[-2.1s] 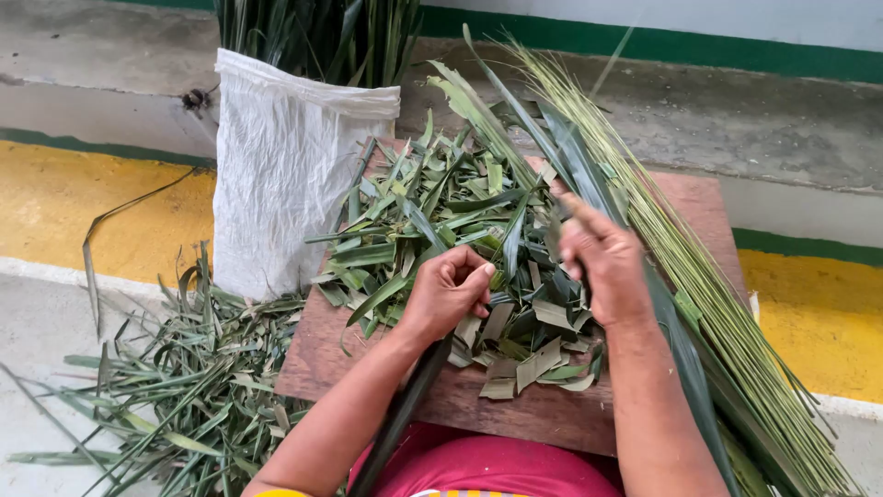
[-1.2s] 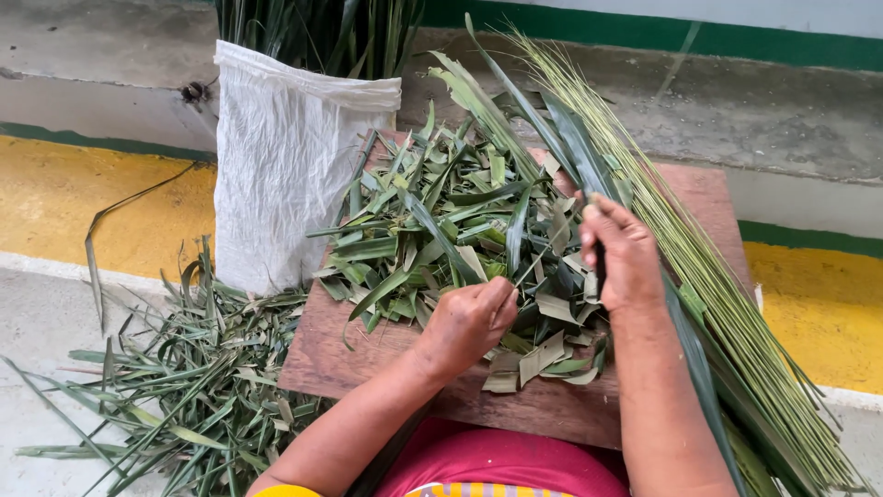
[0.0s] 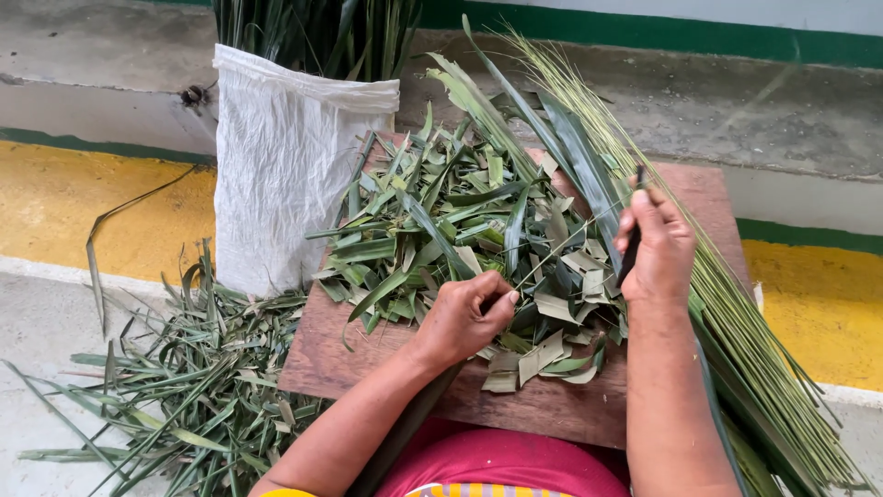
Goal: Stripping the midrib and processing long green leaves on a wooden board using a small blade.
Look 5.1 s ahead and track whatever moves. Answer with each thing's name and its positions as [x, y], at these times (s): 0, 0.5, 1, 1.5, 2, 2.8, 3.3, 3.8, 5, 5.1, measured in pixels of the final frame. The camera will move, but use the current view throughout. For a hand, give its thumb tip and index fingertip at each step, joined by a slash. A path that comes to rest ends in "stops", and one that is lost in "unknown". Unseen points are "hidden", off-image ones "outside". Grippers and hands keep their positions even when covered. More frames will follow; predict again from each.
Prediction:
long green palm leaf with midrib: [441, 380] [438, 370] [439, 355] [439, 363] [440, 364] [452, 346] [449, 359] [439, 365] [464, 332] [467, 333]
small dark knife: [633, 228] [548, 250] [557, 244] [518, 250] [522, 253] [509, 262] [591, 247] [529, 243] [528, 260] [533, 255]
left hand: [514, 297]/[508, 297] [504, 279]/[500, 291] [502, 285]/[502, 296] [501, 281]/[499, 286] [504, 282]/[502, 284] [495, 268]/[494, 283] [507, 286]/[505, 294] [503, 280]/[501, 287] stops
right hand: [639, 194]/[634, 184] [540, 244]/[526, 226] [552, 233]/[539, 217] [522, 258]/[511, 244] [525, 267]/[512, 238] [510, 264]/[496, 245] [584, 210]/[572, 196] [534, 246]/[521, 233] [524, 255]/[508, 237] [533, 253]/[518, 237]

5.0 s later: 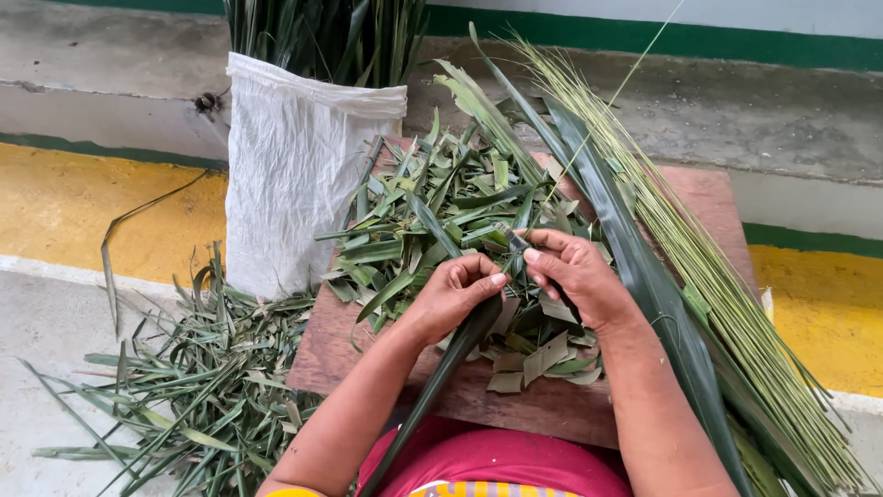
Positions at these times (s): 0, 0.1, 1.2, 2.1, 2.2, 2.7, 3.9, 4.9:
long green palm leaf with midrib: [469, 331] [472, 333] [469, 336] [450, 367] [451, 362] [459, 348] [458, 360] [485, 310]
small dark knife: [533, 260] [538, 255] [566, 236] [599, 245] [563, 255] [555, 256] [555, 235] [528, 254]
left hand: [502, 278]/[500, 285] [504, 284]/[503, 290] [505, 288]/[500, 292] [512, 295]/[508, 288] [508, 289]/[505, 285] [507, 283]/[503, 287] [513, 299]/[508, 287] [496, 274]/[508, 282]
right hand: [529, 255]/[513, 238] [537, 253]/[522, 237] [564, 229]/[550, 210] [590, 213]/[578, 198] [557, 241]/[540, 216] [549, 238]/[532, 219] [561, 240]/[545, 217] [536, 258]/[517, 243]

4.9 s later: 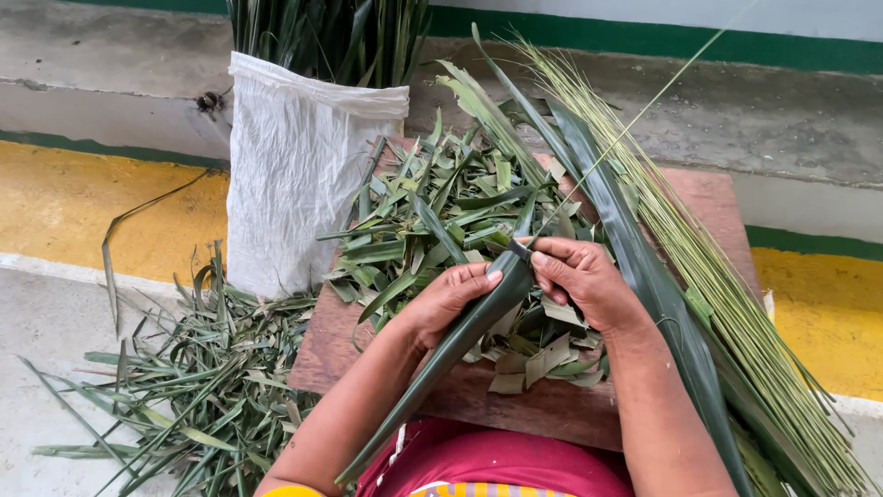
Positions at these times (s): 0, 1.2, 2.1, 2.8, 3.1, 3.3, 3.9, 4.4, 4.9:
long green palm leaf with midrib: [486, 311] [477, 309] [478, 303] [482, 289] [482, 289] [485, 289] [474, 286] [469, 294] [480, 315]
small dark knife: [528, 255] [585, 239] [583, 242] [571, 258] [562, 247] [568, 243] [520, 258] [513, 251] [553, 217]
left hand: [497, 275]/[509, 283] [497, 274]/[501, 280] [494, 267]/[500, 277] [485, 264]/[479, 252] [483, 259]/[478, 248] [483, 262]/[488, 248] [478, 257]/[483, 253] [481, 262]/[485, 261] [501, 292]/[505, 292]
right hand: [537, 259]/[518, 244] [581, 221]/[578, 200] [584, 215]/[568, 192] [570, 228]/[542, 223] [571, 220]/[530, 212] [579, 222]/[542, 210] [531, 260]/[506, 237] [523, 269]/[507, 244] [555, 228]/[553, 197]

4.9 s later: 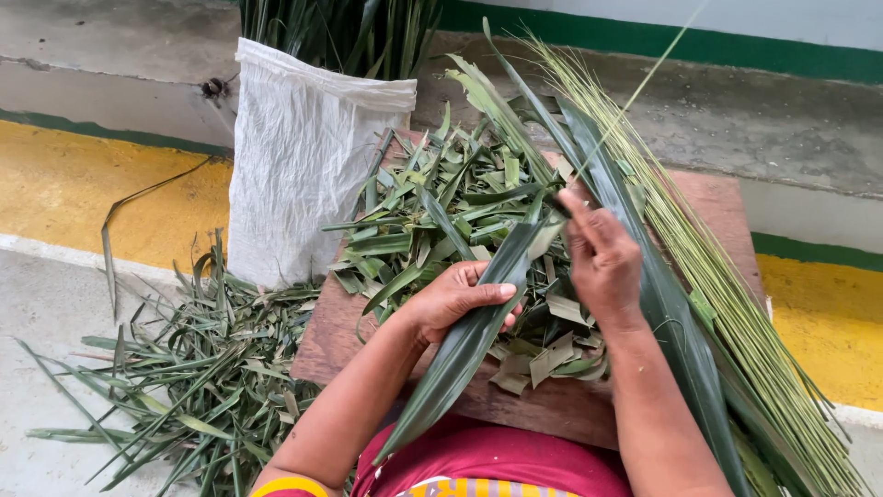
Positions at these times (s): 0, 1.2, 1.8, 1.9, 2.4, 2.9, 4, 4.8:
long green palm leaf with midrib: [486, 311] [524, 249] [527, 229] [527, 229] [526, 241] [488, 268] [487, 281] [491, 253]
small dark knife: [563, 214] [551, 256] [545, 264] [543, 264] [549, 224] [549, 237] [532, 244] [562, 241]
left hand: [508, 289]/[512, 289] [502, 308]/[527, 255] [505, 289]/[522, 241] [508, 287]/[520, 241] [506, 294]/[526, 250] [491, 248]/[494, 218] [503, 258]/[497, 233] [507, 267]/[496, 245]
right hand: [564, 225]/[564, 194] [550, 244]/[537, 230] [545, 245]/[542, 266] [543, 244]/[533, 263] [550, 230]/[554, 190] [565, 239]/[531, 227] [537, 254]/[522, 228] [566, 230]/[549, 214]

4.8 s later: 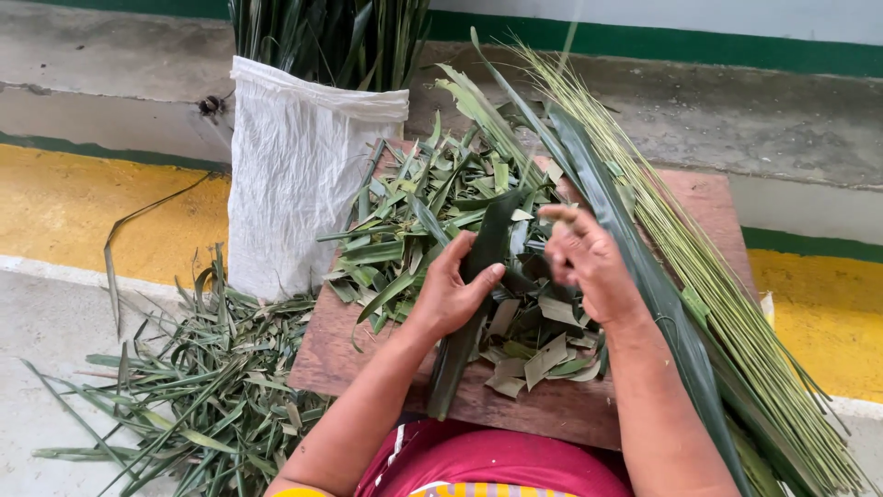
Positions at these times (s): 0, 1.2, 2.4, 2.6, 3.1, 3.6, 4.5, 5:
long green palm leaf with midrib: [486, 255] [497, 270] [501, 279] [507, 281] [507, 256] [496, 258] [499, 280] [489, 258]
small dark knife: [555, 242] [546, 239] [553, 245] [541, 247] [540, 249] [538, 250] [548, 227] [513, 258]
left hand: [501, 268]/[490, 247] [502, 285]/[493, 263] [509, 260]/[507, 240] [508, 260]/[508, 241] [492, 245]/[508, 232] [507, 251]/[497, 232] [514, 282]/[516, 257] [500, 258]/[489, 249]
right hand: [558, 231]/[542, 215] [524, 244]/[535, 192] [550, 237]/[538, 230] [548, 240]/[524, 229] [533, 255]/[521, 241] [536, 253]/[519, 231] [545, 238]/[543, 210] [525, 260]/[506, 237]

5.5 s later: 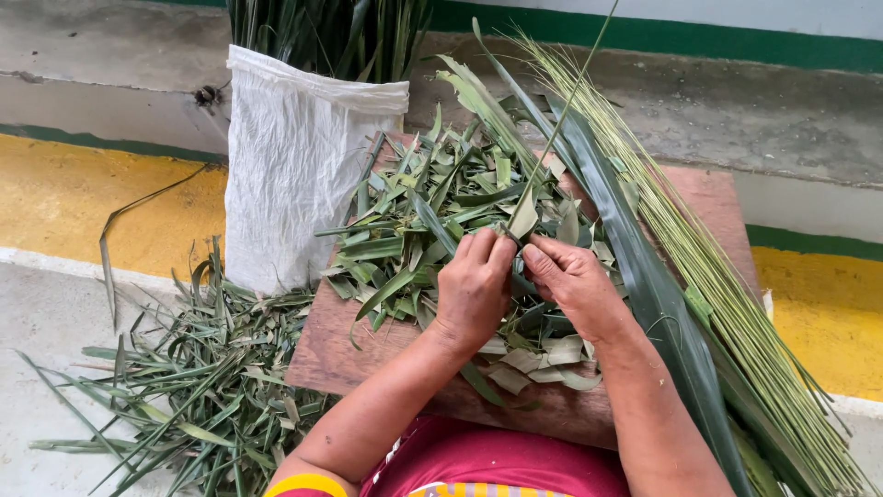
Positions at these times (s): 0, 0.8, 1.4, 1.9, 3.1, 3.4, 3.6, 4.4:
long green palm leaf with midrib: [516, 235] [523, 249] [397, 233] [391, 232] [488, 327] [477, 334] [475, 326] [513, 310]
small dark knife: [526, 255] [579, 200] [480, 384] hidden [623, 228] [591, 240] [576, 238] [606, 224]
cut strip of green leaf: [480, 384] [480, 384] [455, 353] [473, 307] [522, 224] stops
left hand: [500, 271]/[509, 247] [511, 283]/[514, 264] [368, 198]/[353, 190] [366, 195]/[353, 185] [498, 333]/[497, 303] [522, 269]/[522, 279] [519, 258]/[518, 269] [519, 311]/[514, 316]
right hand: [529, 251]/[511, 254] [578, 216]/[591, 186] [471, 402]/[452, 406] [538, 252]/[523, 237] [567, 229]/[557, 226] [542, 244]/[533, 241] [595, 225]/[565, 190] [606, 214]/[598, 196]

